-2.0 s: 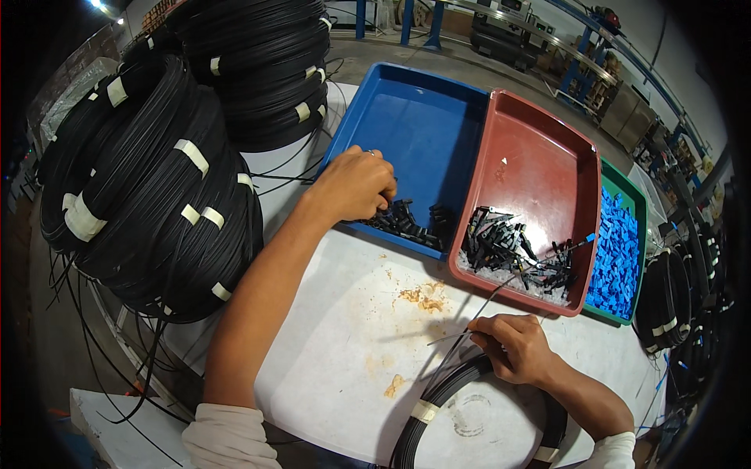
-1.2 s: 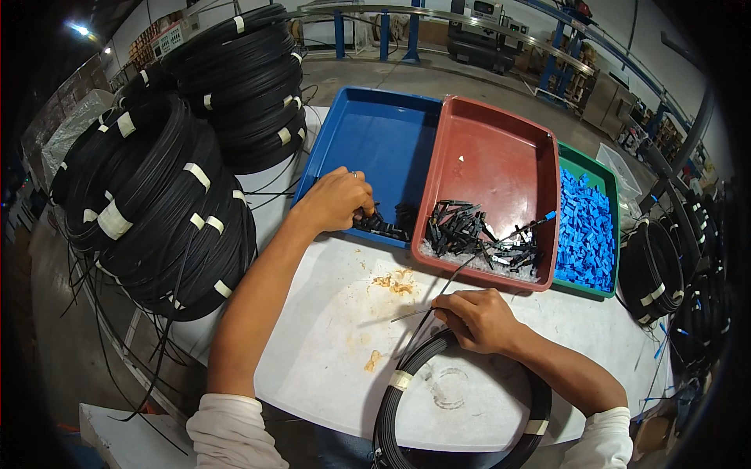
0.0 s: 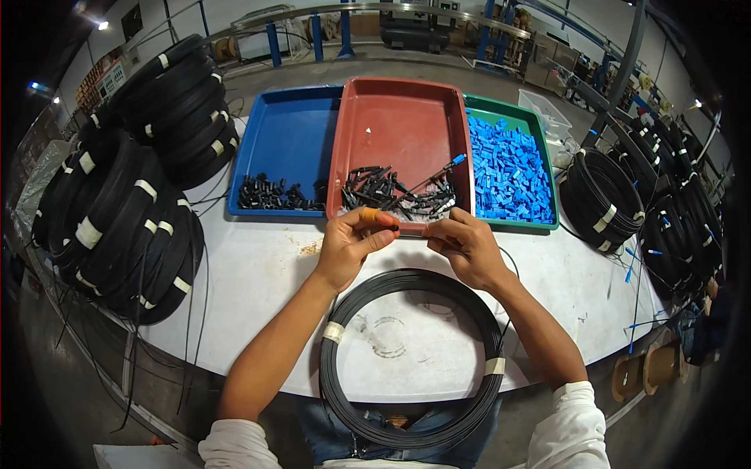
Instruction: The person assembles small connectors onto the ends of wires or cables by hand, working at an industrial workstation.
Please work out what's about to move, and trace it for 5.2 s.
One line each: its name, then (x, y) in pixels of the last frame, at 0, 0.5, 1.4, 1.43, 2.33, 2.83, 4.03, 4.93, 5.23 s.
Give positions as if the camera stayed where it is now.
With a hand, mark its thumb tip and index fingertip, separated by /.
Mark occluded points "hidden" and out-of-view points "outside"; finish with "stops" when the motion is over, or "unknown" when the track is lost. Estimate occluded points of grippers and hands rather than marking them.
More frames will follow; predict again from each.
small black connector boot: (393, 232) (401, 246) (407, 251) (407, 251) (416, 252) hidden hidden hidden hidden
black connector body: hidden hidden hidden hidden hidden hidden (381, 198) (406, 239) (399, 242)
left hand: (387, 232)/(386, 221) (400, 255)/(395, 229) (403, 261)/(399, 236) (403, 261)/(399, 236) (400, 258)/(397, 234) (385, 240)/(393, 226) (371, 199)/(369, 189) (411, 250)/(402, 226) (410, 250)/(393, 220)
right hand: (435, 245)/(431, 236) (437, 251)/(434, 243) (443, 258)/(441, 254) (443, 258)/(441, 254) (427, 259)/(420, 247) (419, 275)/(419, 264) (427, 257)/(427, 249) (430, 260)/(429, 251) (433, 260)/(431, 251)

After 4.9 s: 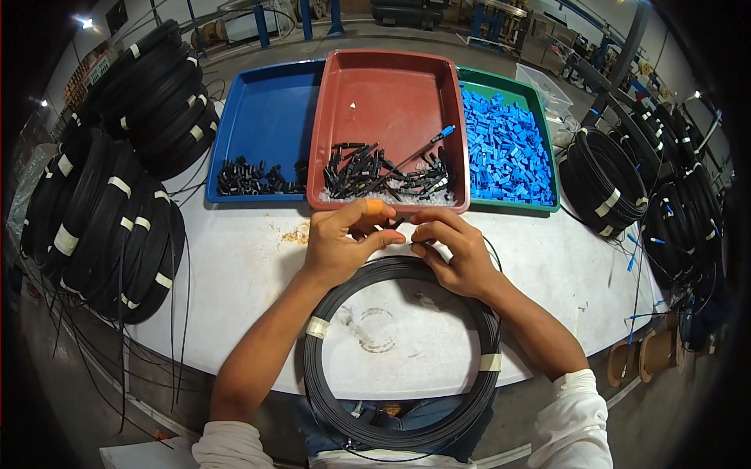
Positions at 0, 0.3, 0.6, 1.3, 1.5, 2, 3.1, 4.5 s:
black connector body: (393, 224) (385, 228) (406, 241) (411, 246) (411, 247) (410, 247) (397, 246) (388, 241)
left hand: (399, 236)/(389, 211) (398, 236)/(378, 204) (398, 248)/(394, 234) (402, 256)/(404, 245) (402, 255)/(404, 248) (404, 253)/(402, 242) (405, 257)/(404, 222) (407, 247)/(400, 227)
right hand: (420, 246)/(419, 237) (424, 246)/(422, 237) (423, 253)/(422, 246) (422, 253)/(418, 249) (422, 253)/(418, 249) (421, 257)/(416, 248) (426, 251)/(421, 248) (431, 247)/(433, 231)

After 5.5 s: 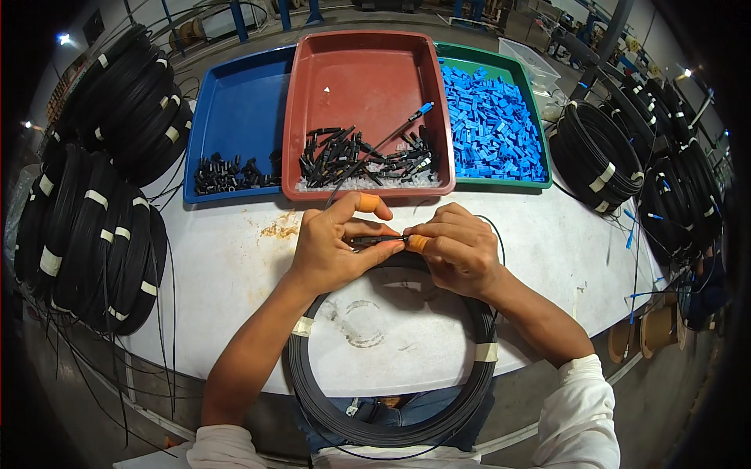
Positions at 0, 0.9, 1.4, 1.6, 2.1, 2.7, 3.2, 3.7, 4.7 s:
black connector body: (375, 239) (377, 231) (386, 231) (391, 238) (395, 248) (395, 242) (390, 230) (388, 240) (393, 230)
left hand: (395, 246)/(383, 219) (393, 238)/(386, 213) (391, 237)/(388, 230) (386, 233)/(388, 229) (384, 238)/(391, 238) (377, 237)/(391, 235) (390, 235)/(385, 220) (392, 249)/(383, 240) (394, 239)/(393, 224)
right hand: (424, 248)/(420, 244) (412, 239)/(415, 233) (424, 236)/(415, 231) (413, 243)/(412, 232) (413, 239)/(412, 231) (405, 240)/(409, 234) (411, 230)/(414, 220) (408, 239)/(412, 225) (420, 236)/(417, 230)

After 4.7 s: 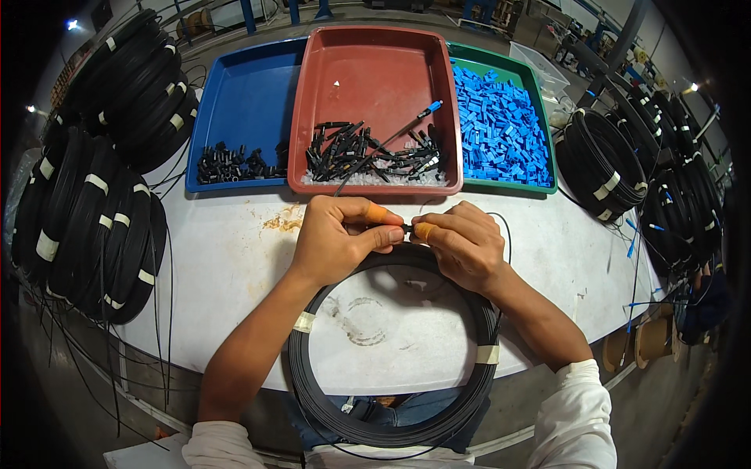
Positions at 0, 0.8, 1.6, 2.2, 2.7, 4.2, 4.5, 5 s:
black connector body: (400, 227) (396, 231) (401, 232) (396, 224) (394, 237) (391, 211) stops
left hand: (401, 237)/(401, 222) (389, 230)/(395, 226) (400, 238)/(405, 226) (391, 229)/(390, 224) (388, 232)/(388, 229) (382, 213)/(380, 210) (379, 218)/(379, 217) (388, 214)/(380, 215)
right hand: (426, 235)/(425, 228) (424, 244)/(416, 233) (417, 237)/(425, 234) (412, 234)/(414, 218) (407, 240)/(413, 231) (409, 218)/(410, 211) (411, 226)/(411, 219) (412, 217)/(414, 215)

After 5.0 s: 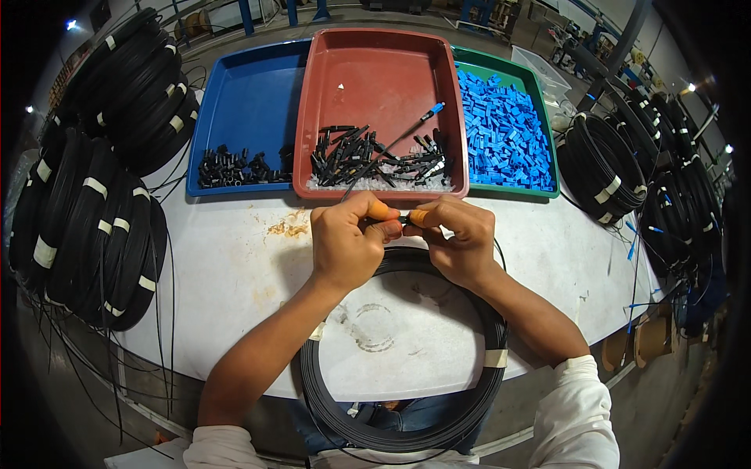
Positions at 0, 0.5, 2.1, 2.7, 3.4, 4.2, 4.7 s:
left hand: (395, 220)/(386, 221) (394, 218)/(388, 215) (385, 218)/(392, 221) (402, 222)/(390, 203) (363, 210)/(376, 179) (402, 148)/(414, 145) (405, 144)/(407, 136)
right hand: (418, 223)/(421, 221) (417, 223)/(419, 217) (415, 225)/(421, 218) (422, 230)/(420, 214) (431, 242)/(400, 220) stops

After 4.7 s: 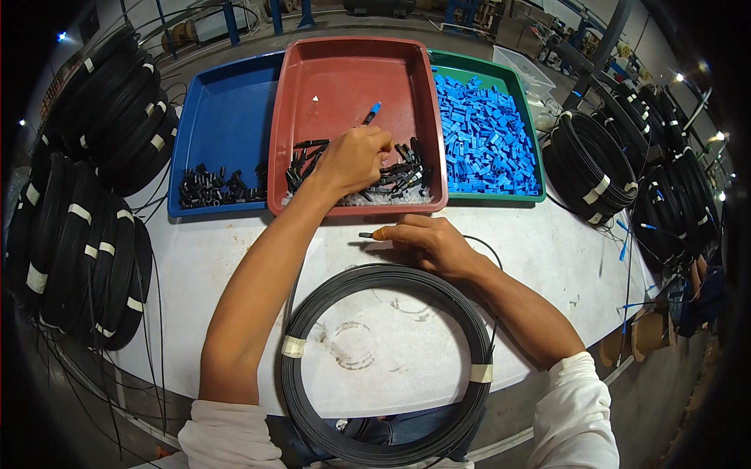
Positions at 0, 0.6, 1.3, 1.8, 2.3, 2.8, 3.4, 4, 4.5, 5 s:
black connector body: (368, 236) (379, 219) (382, 210) (381, 210) (383, 209) (389, 206) (387, 211) (377, 239) (369, 250) (368, 249)
left hand: (385, 154)/(387, 146) (367, 203)/(373, 192) (365, 207)/(368, 197) (367, 208)/(368, 198) (366, 210)/(368, 201) (369, 206)/(372, 195) (370, 212)/(370, 205) (442, 151)/(442, 137) (481, 128)/(487, 118) (472, 117)/(483, 114)
right hand: (410, 254)/(379, 233) (420, 239)/(389, 217) (417, 231)/(394, 211) (417, 229)/(395, 209) (411, 224)/(403, 207) (412, 221)/(406, 205) (417, 220)/(413, 215) (395, 250)/(395, 237) (390, 257)/(389, 246) (388, 256)/(385, 246)

